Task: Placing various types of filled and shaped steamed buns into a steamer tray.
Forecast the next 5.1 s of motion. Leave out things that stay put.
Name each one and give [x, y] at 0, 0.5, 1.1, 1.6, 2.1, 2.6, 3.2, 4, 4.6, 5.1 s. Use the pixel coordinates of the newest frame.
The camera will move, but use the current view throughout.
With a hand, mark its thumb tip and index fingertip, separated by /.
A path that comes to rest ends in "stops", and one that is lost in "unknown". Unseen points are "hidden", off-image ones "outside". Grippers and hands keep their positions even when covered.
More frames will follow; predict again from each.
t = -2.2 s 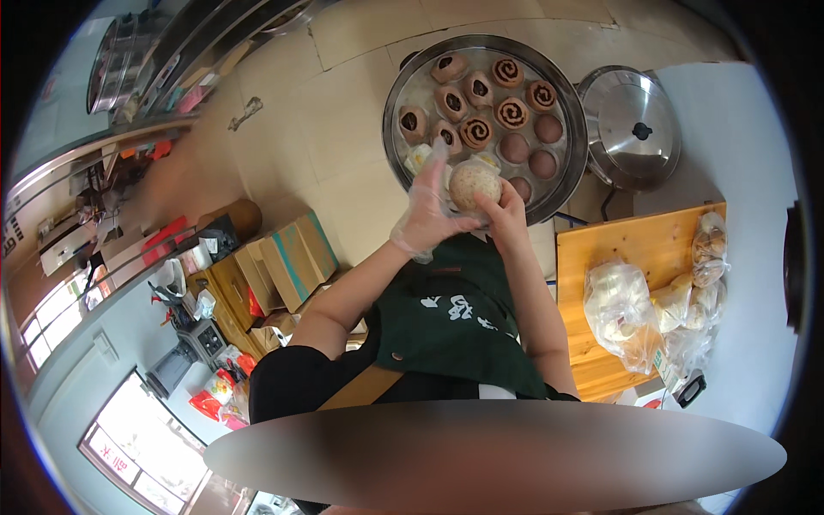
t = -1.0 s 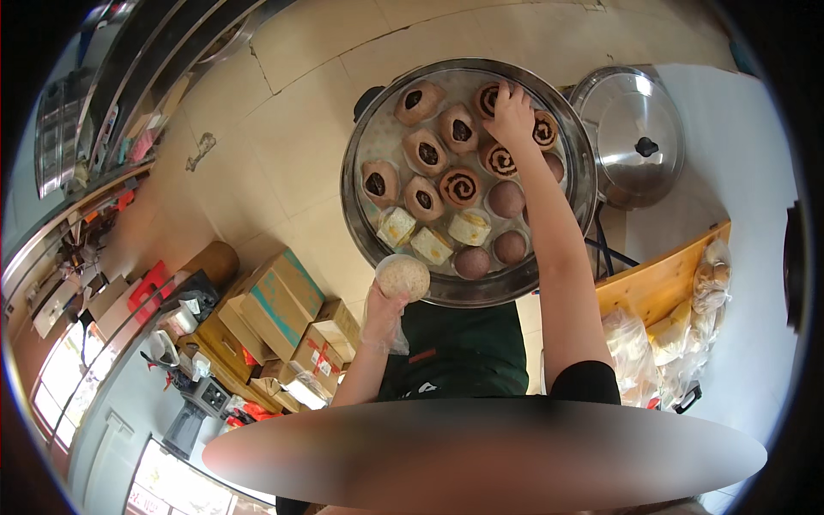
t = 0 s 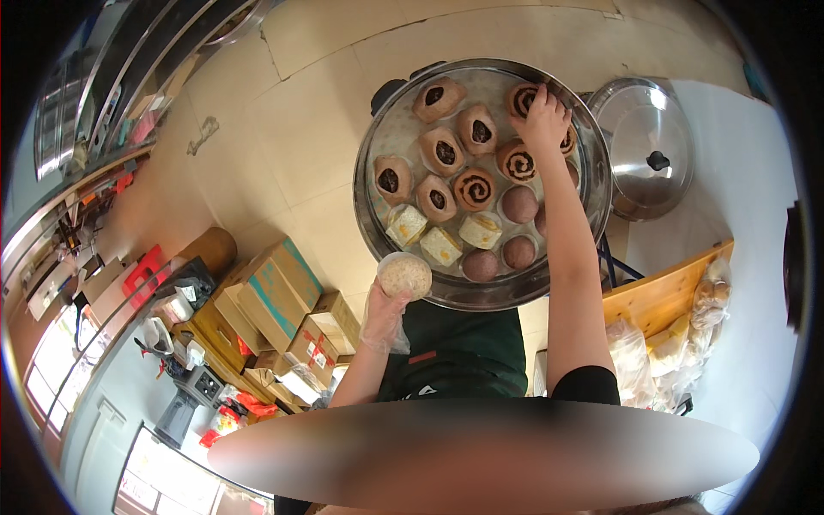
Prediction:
brown bun topped with a date: [478, 130] [477, 124] [488, 119] [487, 116] [490, 115] [488, 115] [487, 113] [498, 121] [498, 121] [489, 116]
right hand: [517, 118]/[542, 88] [466, 138]/[494, 109] [475, 127]/[514, 106] [472, 125]/[511, 105] [473, 119]/[518, 111] [473, 123]/[515, 107] [475, 122]/[508, 98] [443, 107]/[469, 71] [447, 95]/[472, 75] [481, 128]/[514, 113]

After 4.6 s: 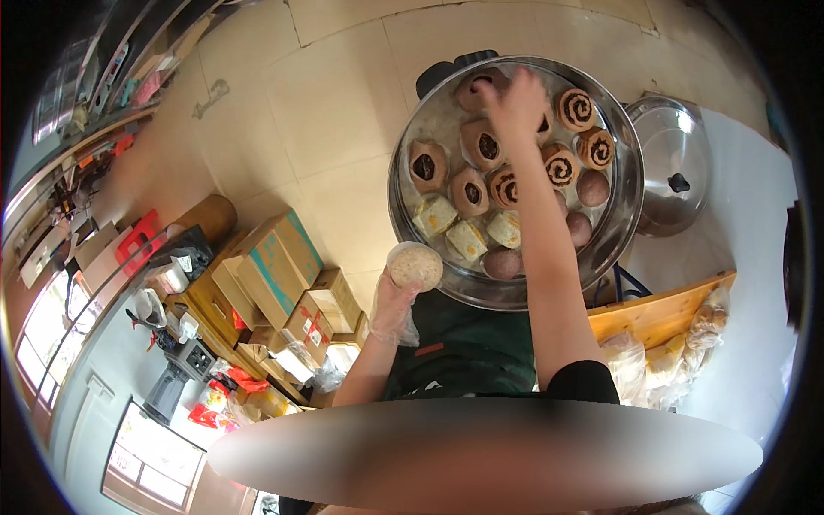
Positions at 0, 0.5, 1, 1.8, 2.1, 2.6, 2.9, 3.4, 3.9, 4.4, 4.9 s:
brown bun topped with a date: [480, 89] [480, 89] [480, 89] [480, 89] [480, 89] [480, 89] [480, 89] [485, 90] [499, 85] [507, 82] [507, 82]
left hand: [421, 280]/[408, 254] [431, 282]/[417, 254] [430, 285]/[418, 257] [423, 287]/[410, 261] [424, 286]/[412, 259] [426, 282]/[413, 258] [429, 285]/[416, 258] [428, 286]/[416, 260] [428, 289]/[416, 261] stops
right hand: [493, 86]/[522, 70] [521, 125]/[556, 116] [514, 124]/[552, 117] [520, 76]/[522, 70] [519, 78]/[519, 71] [531, 81]/[528, 72] [526, 90]/[524, 71] [508, 93]/[491, 65] [523, 94]/[512, 69] [466, 155]/[498, 116] [472, 152]/[503, 115]

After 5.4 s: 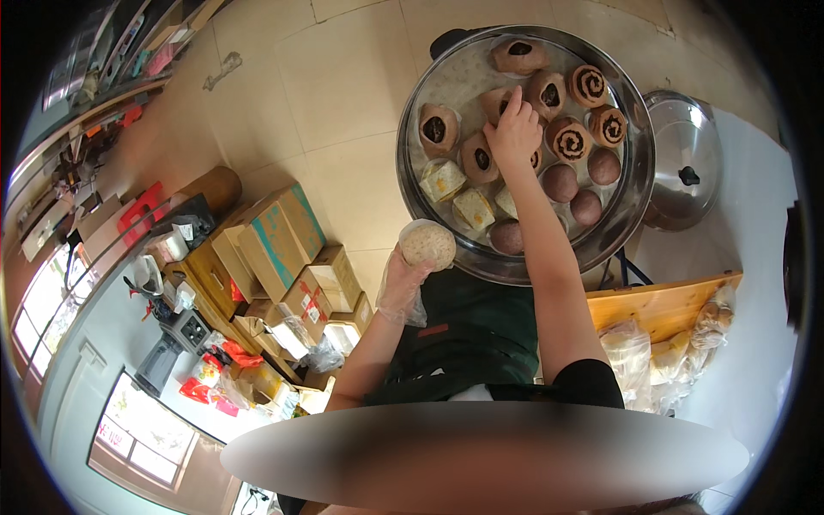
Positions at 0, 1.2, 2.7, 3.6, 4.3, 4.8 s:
round speckled beige bun: [427, 245] [456, 72] hidden hidden hidden hidden
brown bun topped with a date: [500, 106] [472, 114] [457, 60] stops
round steel steamer tray of buns: [527, 156] [527, 156] [520, 140] [525, 147] [416, 110] [128, 66]
left hand: [436, 261]/[424, 231] [458, 78]/[442, 71] [507, 229]/[509, 203] [410, 186]/[412, 171] [343, 202]/[349, 195] [176, 161]/[181, 145]
right hand: [492, 124]/[519, 88] [478, 88]/[478, 84] [502, 251]/[498, 247] [513, 252]/[514, 244] [499, 255]/[504, 245] [288, 46]/[296, 44]

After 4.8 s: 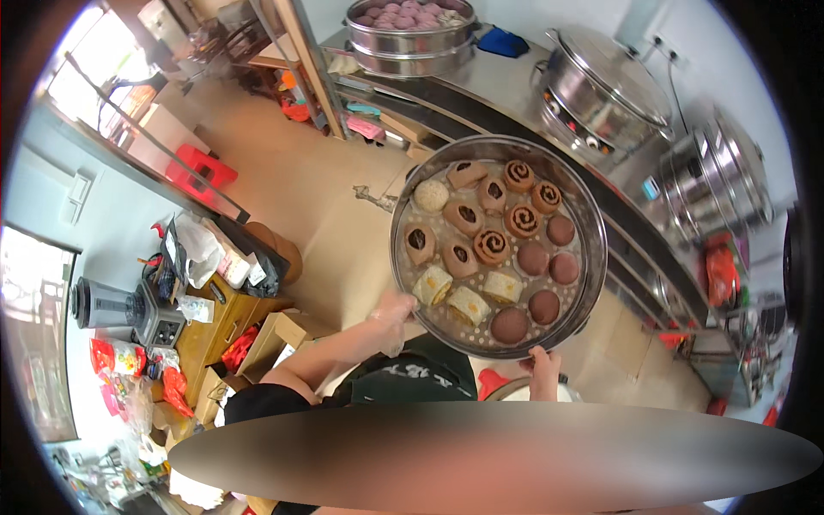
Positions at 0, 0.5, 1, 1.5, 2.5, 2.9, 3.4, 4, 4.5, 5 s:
round steel steamer tray of buns: [498, 246] [453, 56] [416, 8] [408, 7] outside stops
left hand: [417, 307]/[420, 296] [409, 130]/[412, 127] [406, 62]/[406, 58] [409, 57]/[408, 56] [335, 209]/[342, 214] [438, 304]/[442, 303] [508, 328]/[504, 316] [514, 328]/[509, 322] [467, 399]/[468, 391] [428, 476]/[432, 474]
right hand: [533, 349]/[532, 347] [551, 133]/[547, 136] [517, 44]/[514, 49] [494, 30]/[492, 35] [440, 114]/[441, 118] [406, 133]/[408, 137] [362, 244]/[364, 245] [343, 365]/[342, 361] [311, 436]/[311, 433] [342, 341]/[346, 340]

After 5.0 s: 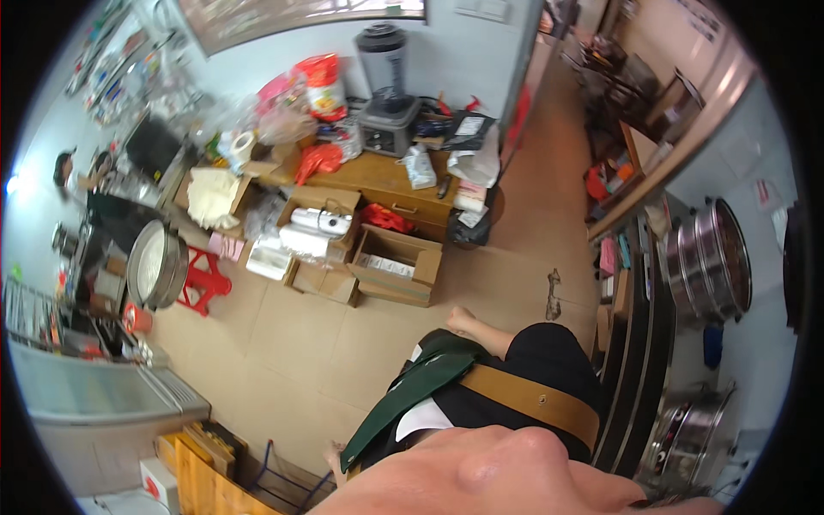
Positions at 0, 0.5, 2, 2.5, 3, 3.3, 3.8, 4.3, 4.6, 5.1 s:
left hand: [325, 434]/[329, 437] [363, 382]/[365, 385] [371, 419]/[372, 424] [390, 407]/[394, 410] [398, 403]/[402, 407] [395, 411]/[402, 413] [385, 456]/[393, 457] [323, 441]/[330, 440] [294, 431]/[299, 433] [242, 381]/[244, 384]
right hand: [446, 323]/[447, 325] [502, 322]/[503, 321] [489, 329]/[491, 327] [510, 322]/[514, 320] [514, 310]/[516, 310] [514, 312]/[517, 311] [412, 304]/[417, 302] [344, 316]/[347, 310] [331, 305]/[338, 303] [289, 283]/[295, 283]

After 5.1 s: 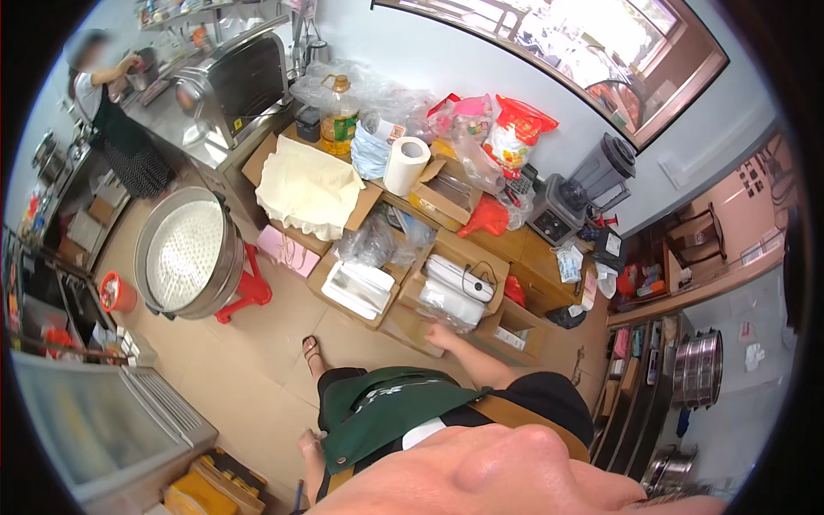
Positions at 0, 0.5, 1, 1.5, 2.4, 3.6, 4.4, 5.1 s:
left hand: [307, 427]/[311, 432] [271, 345]/[269, 344] [281, 316]/[280, 318] [337, 340]/[329, 342] [414, 321]/[414, 317] outside outside outside
right hand: [423, 338]/[426, 338] [401, 340]/[406, 344] [404, 389]/[408, 392] [397, 473]/[394, 475] [357, 473]/[349, 473] outside outside outside

